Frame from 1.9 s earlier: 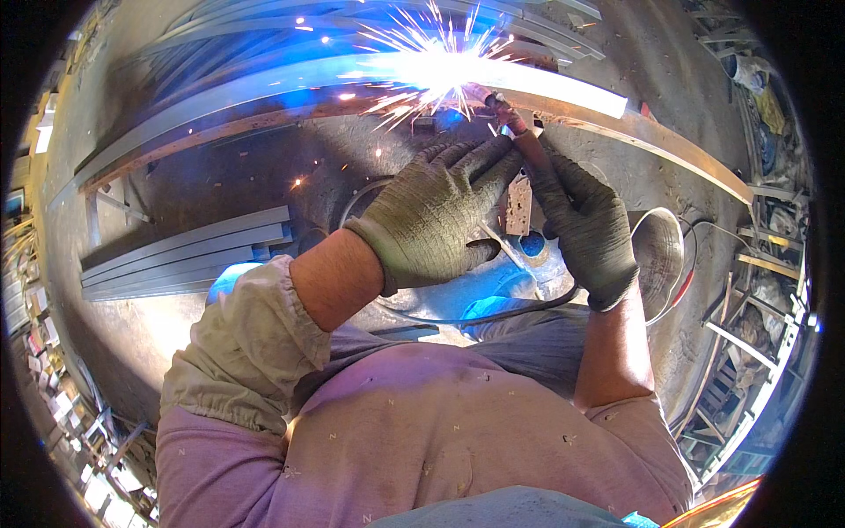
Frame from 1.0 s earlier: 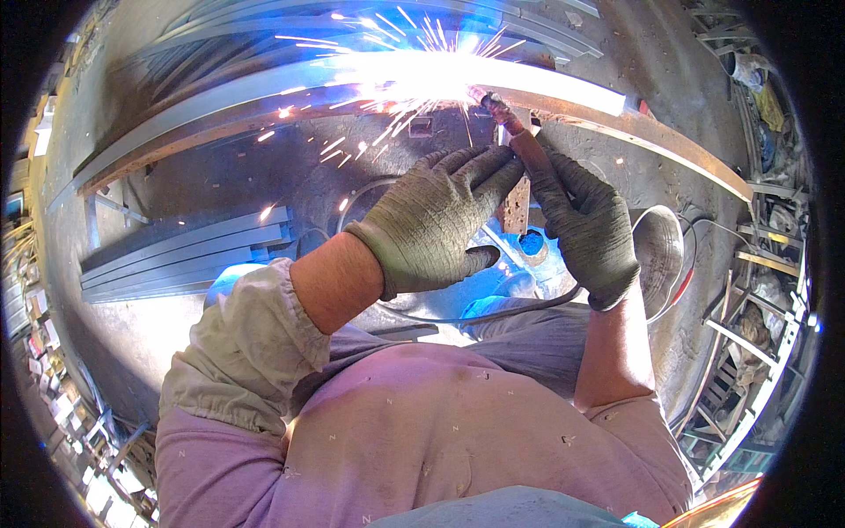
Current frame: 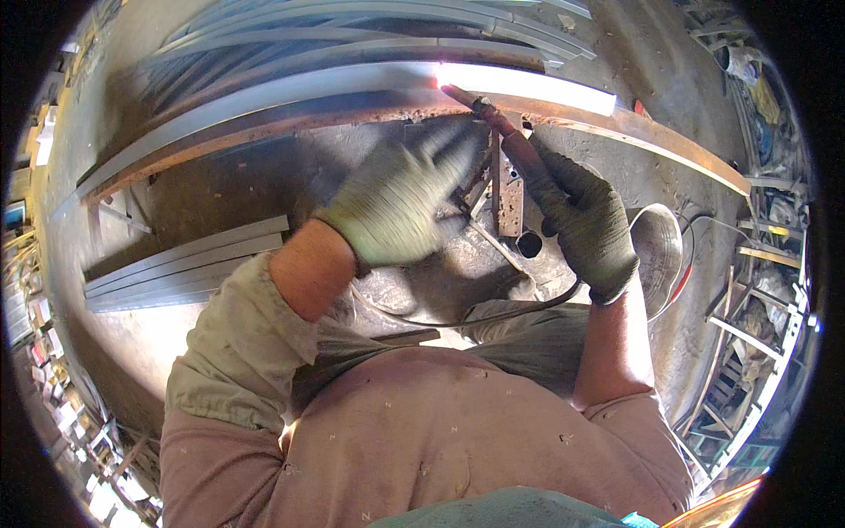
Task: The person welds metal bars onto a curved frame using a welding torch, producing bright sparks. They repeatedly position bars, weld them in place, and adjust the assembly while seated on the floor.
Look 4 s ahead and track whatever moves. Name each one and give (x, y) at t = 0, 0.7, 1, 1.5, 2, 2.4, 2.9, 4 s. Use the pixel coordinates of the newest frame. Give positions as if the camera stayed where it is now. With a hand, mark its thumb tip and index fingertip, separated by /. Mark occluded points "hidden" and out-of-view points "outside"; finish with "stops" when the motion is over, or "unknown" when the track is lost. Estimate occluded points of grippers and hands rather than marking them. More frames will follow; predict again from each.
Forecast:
welding torch with red handle: (518, 148) (566, 117) (564, 115) (559, 110) (574, 115) (581, 126) (631, 200) (556, 228)
long welded square steel tube: (323, 82) (341, 86) (342, 91) (343, 99) (347, 85) (347, 78) (176, 147) (324, 80)
left hand: (453, 212)/(473, 130) (313, 103)/(299, 73) (310, 110)/(296, 78) (329, 118)/(314, 83) (329, 96)/(318, 73) (319, 89)/(318, 55) (314, 88)/(291, 21) (485, 332)/(483, 287)
right hand: (531, 168)/(530, 170) (577, 142)/(565, 134) (575, 140)/(568, 130) (568, 136)/(562, 128) (579, 142)/(577, 124) (584, 164)/(584, 141) (635, 232)/(632, 205) (522, 225)/(529, 225)

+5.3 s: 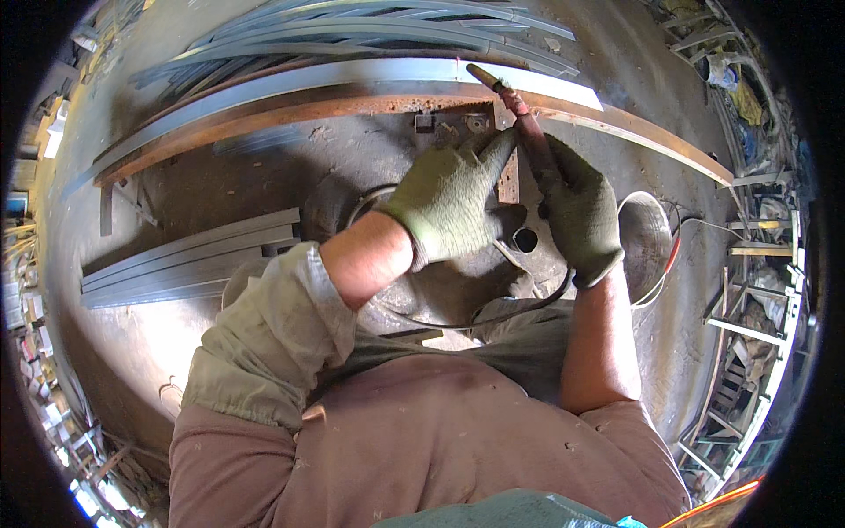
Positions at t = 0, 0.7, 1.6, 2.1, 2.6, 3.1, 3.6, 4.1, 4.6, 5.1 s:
welding torch with red handle: (531, 135) (518, 118) (514, 115) (513, 116) stops
left hand: (513, 209)/(511, 131) (526, 198)/(507, 111) (521, 194)/(503, 111) (519, 191)/(502, 107) (521, 190)/(504, 107) (519, 193)/(500, 108) (520, 195)/(502, 112) (522, 195)/(503, 110) (520, 198)/(504, 114) (517, 200)/(502, 117)
right hand: (536, 153)/(537, 143) (527, 142)/(524, 132) (520, 136)/(515, 126) (520, 138)/(515, 122) (519, 140)/(514, 128) (519, 136)/(514, 125) (520, 137)/(515, 131) (520, 139)/(516, 136) (519, 137)/(516, 134) (519, 139)/(514, 140)

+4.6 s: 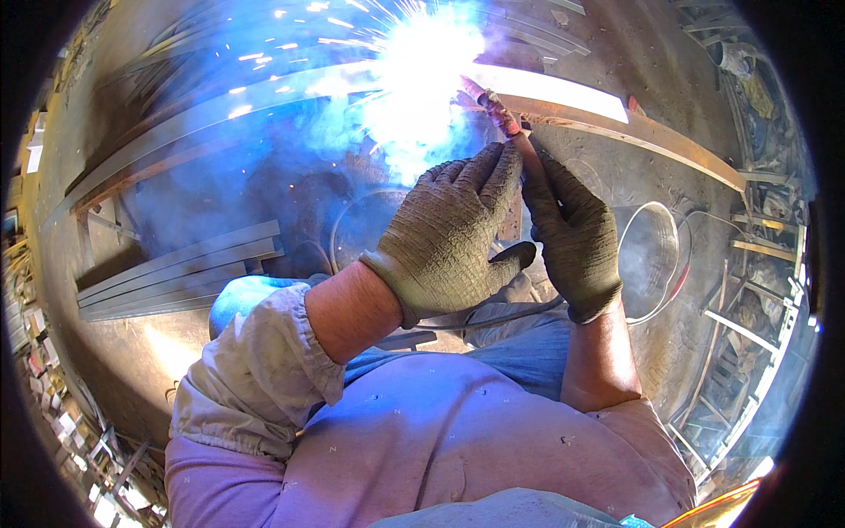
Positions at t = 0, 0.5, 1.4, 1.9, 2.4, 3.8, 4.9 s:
welding torch with red handle: (523, 148) (522, 150) (522, 152) (523, 153) (525, 152) (519, 155) (601, 180)
left hand: (524, 251)/(512, 144) (520, 253)/(510, 147) (515, 254)/(507, 154) (514, 255)/(510, 162) (518, 255)/(509, 156) (516, 255)/(514, 174) (291, 99)/(281, 50)
right hand: (530, 174)/(524, 159) (528, 176)/(522, 167) (527, 192)/(525, 172) (529, 195)/(529, 154) (528, 193)/(528, 150) (536, 189)/(521, 157) (622, 228)/(602, 201)

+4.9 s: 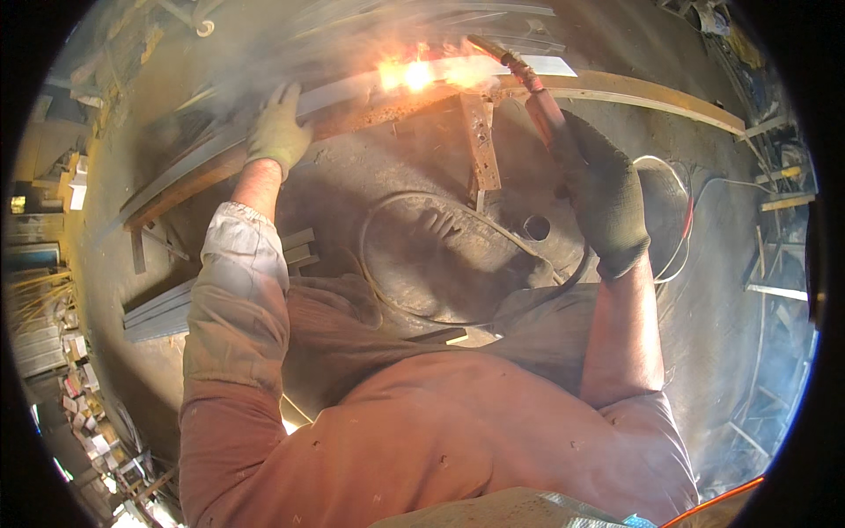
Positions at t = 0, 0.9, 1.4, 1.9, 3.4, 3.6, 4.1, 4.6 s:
welding torch with red handle: (544, 112) (550, 118) (531, 122) (507, 153) (438, 158) stops
long welded square steel tube: (330, 95) (331, 105) (330, 98) (330, 99) (319, 102) (313, 94) (316, 102) (316, 88)
left hand: (311, 117)/(299, 81) (291, 128)/(286, 107) (291, 115)/(286, 95) (293, 120)/(285, 98) (203, 151)/(233, 156) (180, 153)/(205, 140) (177, 141)/(195, 139) (195, 118)/(205, 111)
right hand: (555, 126)/(546, 125) (558, 133)/(556, 122) (537, 140)/(538, 132) (489, 160)/(492, 144) (590, 60)/(584, 77) (623, 55)/(608, 69) (659, 68)/(647, 92) (697, 133)/(687, 122)

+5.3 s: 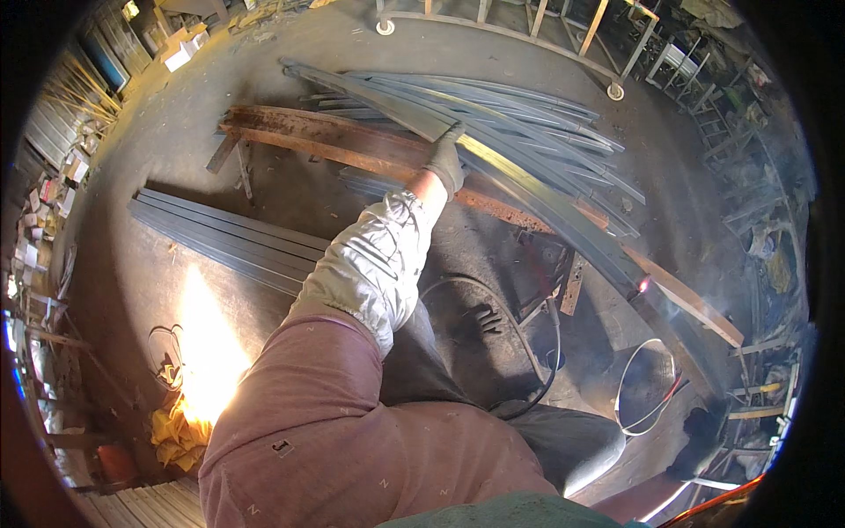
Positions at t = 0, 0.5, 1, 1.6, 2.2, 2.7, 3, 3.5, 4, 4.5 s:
long welded square steel tube: (518, 182) (513, 177) (490, 139) (475, 132) hidden hidden hidden hidden hidden hidden
plain square steel tube: (231, 263) (231, 263) (231, 263) (231, 263) (231, 263) (231, 263) (242, 252) (232, 251) (233, 258) (211, 284)
left hand: (461, 122)/(460, 127) (450, 114)/(447, 124) (403, 105)/(399, 105) (375, 106)/(374, 104) (339, 316)/(332, 316) (344, 297)/(329, 304) (351, 307)/(333, 312) (350, 312)/(335, 313) (352, 328)/(340, 325) (325, 369)/(321, 361)
right hand: (724, 407)/(713, 401) (696, 356)/(693, 344) (677, 206)/(666, 202) (626, 320)/(619, 317) (612, 341)/(607, 335) (615, 343)/(609, 344) (616, 349)/(610, 350) (612, 351)/(607, 351) (614, 353)/(609, 352) (625, 337)/(620, 330)

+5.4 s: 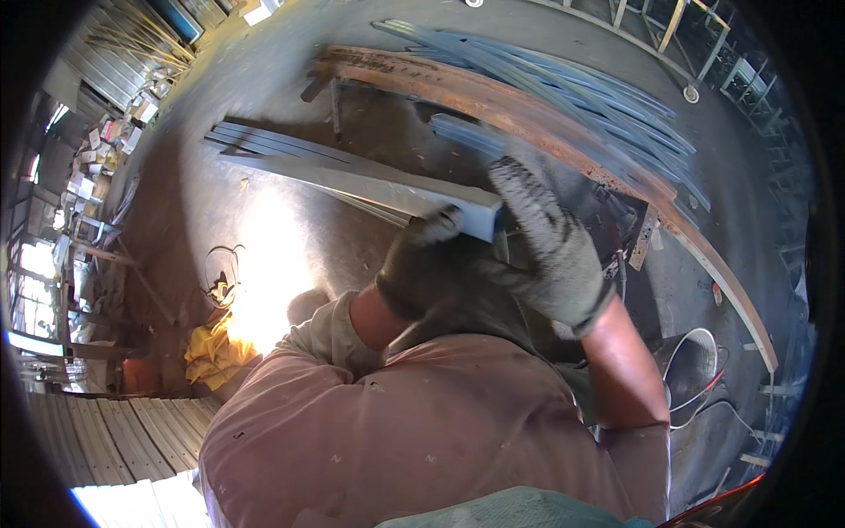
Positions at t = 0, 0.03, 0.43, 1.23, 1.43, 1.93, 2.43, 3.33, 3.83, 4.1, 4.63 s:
plain square steel tube: (363, 186) (370, 193) (411, 197) (420, 179) (462, 154) (541, 164) (550, 148) (528, 109) (446, 86) (437, 94) (458, 90)
left hand: (447, 217)/(479, 205) (464, 233)/(494, 220) (346, 172)/(387, 161) (411, 145)/(444, 138) (442, 119)/(468, 116) (524, 119)/(531, 124) (543, 120)/(537, 127) (480, 98)/(472, 105) (410, 67)/(420, 69) (412, 71)/(424, 75) (449, 86)/(445, 102)
right hand: (501, 257)/(506, 187) (486, 254)/(486, 186) (610, 266)/(633, 229) (746, 339)/(752, 318) (748, 362)/(756, 342) (737, 395)/(747, 379) (711, 375)/(743, 346) (644, 191)/(624, 213) (505, 152)/(520, 124) (530, 168)/(547, 141) (711, 327)/(718, 320)

